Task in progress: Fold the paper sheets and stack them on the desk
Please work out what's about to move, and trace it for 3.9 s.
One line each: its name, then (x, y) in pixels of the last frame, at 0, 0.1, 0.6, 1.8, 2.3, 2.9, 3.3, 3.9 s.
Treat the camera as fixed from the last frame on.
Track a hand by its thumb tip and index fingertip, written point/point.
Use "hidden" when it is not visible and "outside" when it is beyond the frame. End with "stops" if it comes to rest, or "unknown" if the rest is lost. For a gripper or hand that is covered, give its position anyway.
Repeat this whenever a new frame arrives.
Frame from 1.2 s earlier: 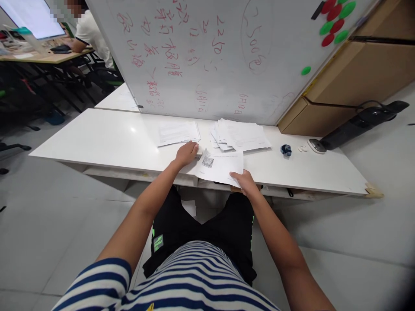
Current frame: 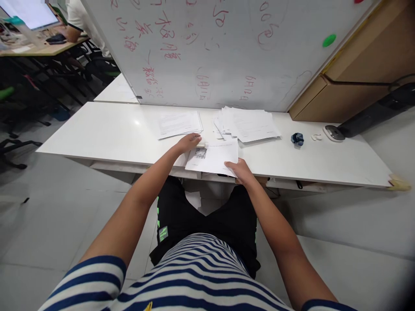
white paper sheet with QR code: (213, 158) (214, 158) (217, 157) (236, 167) (162, 105) (179, 126) stops
left hand: (202, 138)/(201, 137) (202, 138)/(201, 137) (202, 136)/(201, 140) (201, 136)/(200, 144) (200, 137)/(201, 141) (201, 140)/(200, 145) (198, 138)/(197, 144) (196, 137)/(193, 143)
right hand: (224, 163)/(225, 161) (225, 163)/(226, 161) (228, 163)/(229, 160) (247, 172)/(250, 170) (181, 110)/(182, 110) (191, 122)/(198, 108) (236, 132)/(241, 121) (250, 140)/(246, 134)

